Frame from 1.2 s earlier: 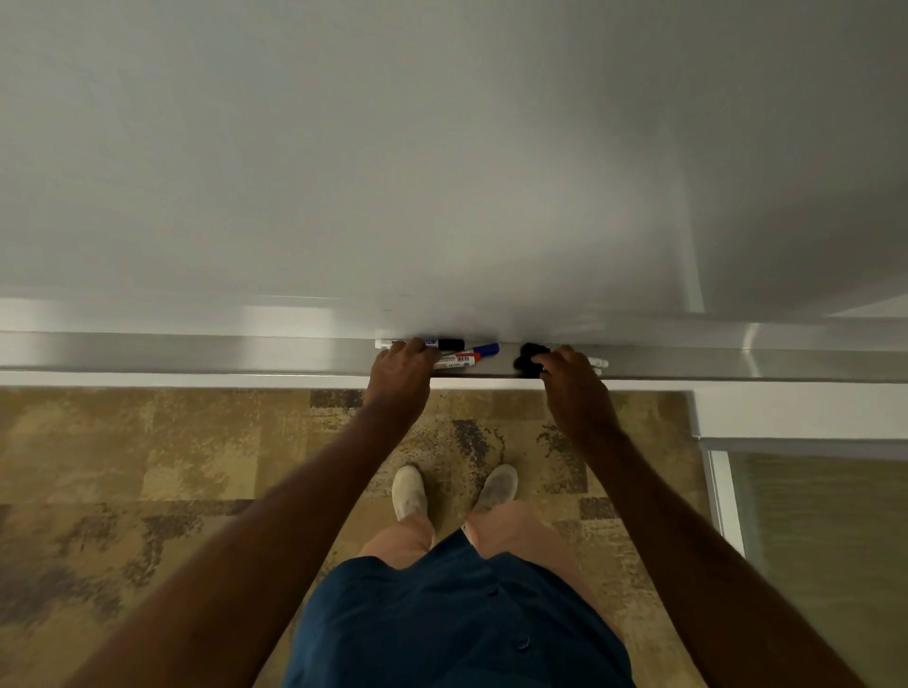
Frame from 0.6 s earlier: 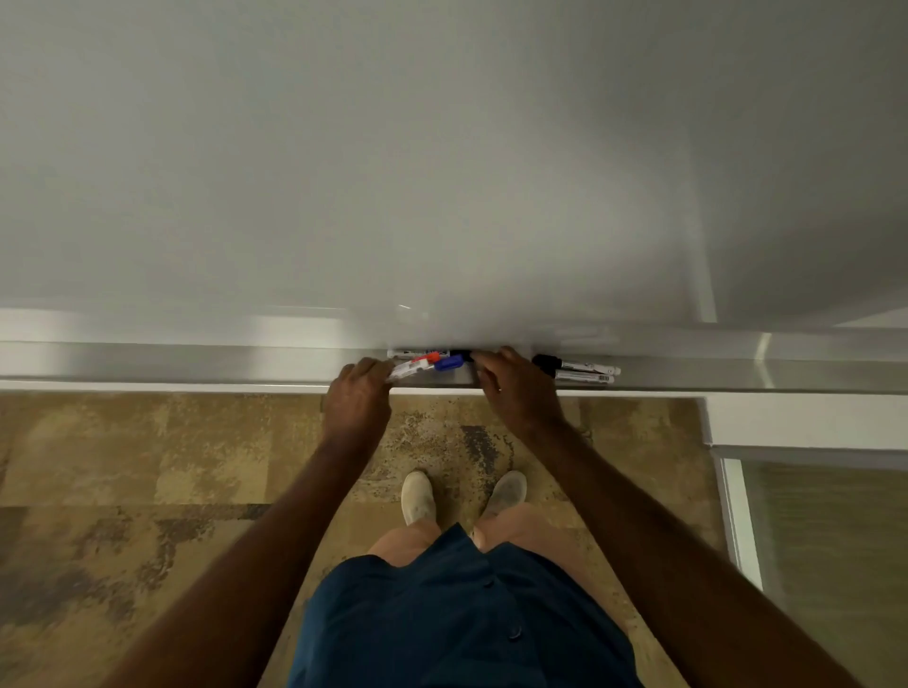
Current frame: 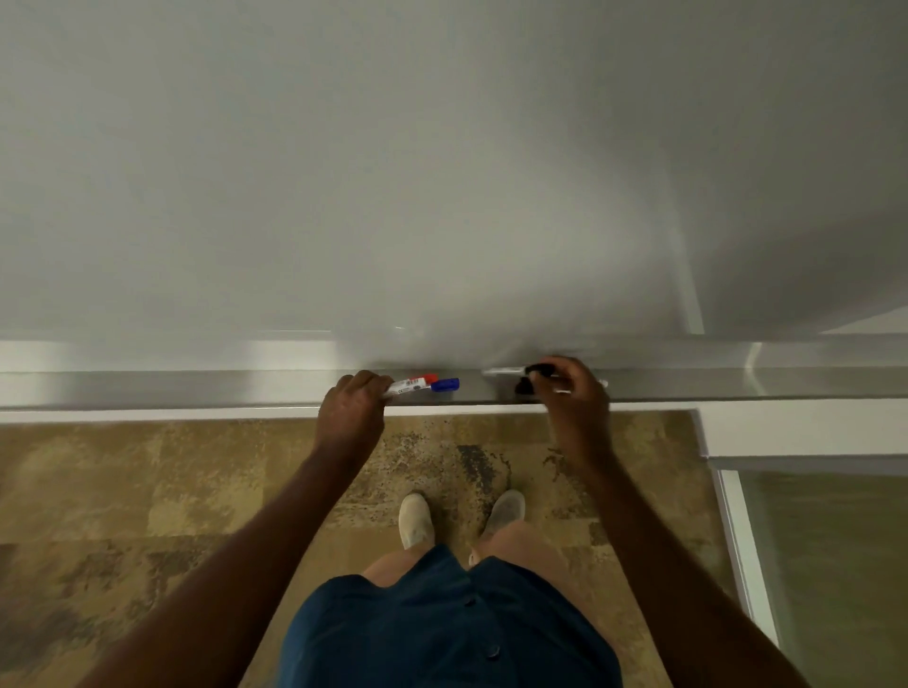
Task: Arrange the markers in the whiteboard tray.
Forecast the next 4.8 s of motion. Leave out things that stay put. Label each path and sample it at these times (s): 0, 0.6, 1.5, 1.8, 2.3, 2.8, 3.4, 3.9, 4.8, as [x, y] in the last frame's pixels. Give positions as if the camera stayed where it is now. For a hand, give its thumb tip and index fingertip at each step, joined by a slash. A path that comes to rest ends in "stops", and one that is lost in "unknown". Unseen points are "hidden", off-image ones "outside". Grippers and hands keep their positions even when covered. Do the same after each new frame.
red-capped marker: [402, 384] [429, 386] [443, 391] [468, 383] [493, 371] [440, 382] [443, 374] [448, 373] [400, 375]
blue-capped marker: [420, 387] [444, 394] [463, 392] [470, 391] [498, 378] [480, 381] [462, 385] [460, 383] [403, 385]
blue-capped marker: hidden hidden hidden [427, 393] [442, 397] [450, 399] [447, 397] [452, 395] [403, 395]
black-capped marker: [519, 370] [588, 374] [589, 373] [589, 373] [589, 373] [589, 373] [589, 373] [589, 373] [485, 374]
black-capped marker: [566, 382] [566, 382] [566, 382] [566, 382] [566, 382] [566, 382] [566, 382] [568, 386] [488, 385]
black-capped marker: [558, 390] [558, 390] [558, 390] [558, 390] [558, 390] [558, 390] [558, 390] [562, 397] [486, 396]
left hand: [376, 401]/[385, 385] [407, 402]/[414, 386] [415, 395]/[427, 378] [418, 400]/[423, 370] [419, 402]/[428, 392] [407, 398]/[417, 389] [402, 394]/[412, 371] [403, 393]/[416, 371] [352, 392]/[369, 372]
right hand: [535, 375]/[540, 363] [572, 388]/[570, 369] [466, 393]/[464, 384] [499, 386]/[492, 372] [510, 371]/[498, 362] [425, 391]/[413, 375] [493, 390]/[482, 371] [538, 388]/[534, 372] [529, 394]/[522, 382]

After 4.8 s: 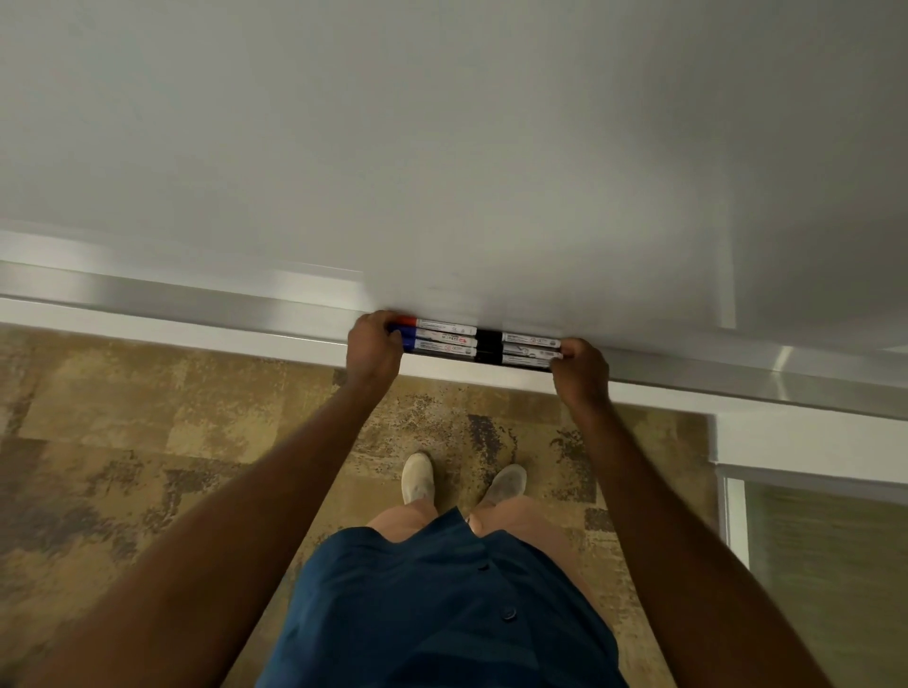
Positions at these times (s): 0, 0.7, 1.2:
red-capped marker: [436, 326] [320, 309] [322, 311]
blue-capped marker: [437, 336] [321, 321] [321, 323]
blue-capped marker: [436, 346] [322, 331] [321, 333]
black-capped marker: [519, 338] [405, 324] [407, 324]
black-capped marker: [519, 349] [409, 335] [410, 334]
black-capped marker: [516, 360] [407, 345] [409, 344]
left hand: [388, 335]/[406, 318] [268, 323]/[287, 307] [275, 321]/[289, 306]
right hand: [560, 364]/[554, 351] [456, 354]/[448, 335] [457, 348]/[447, 341]

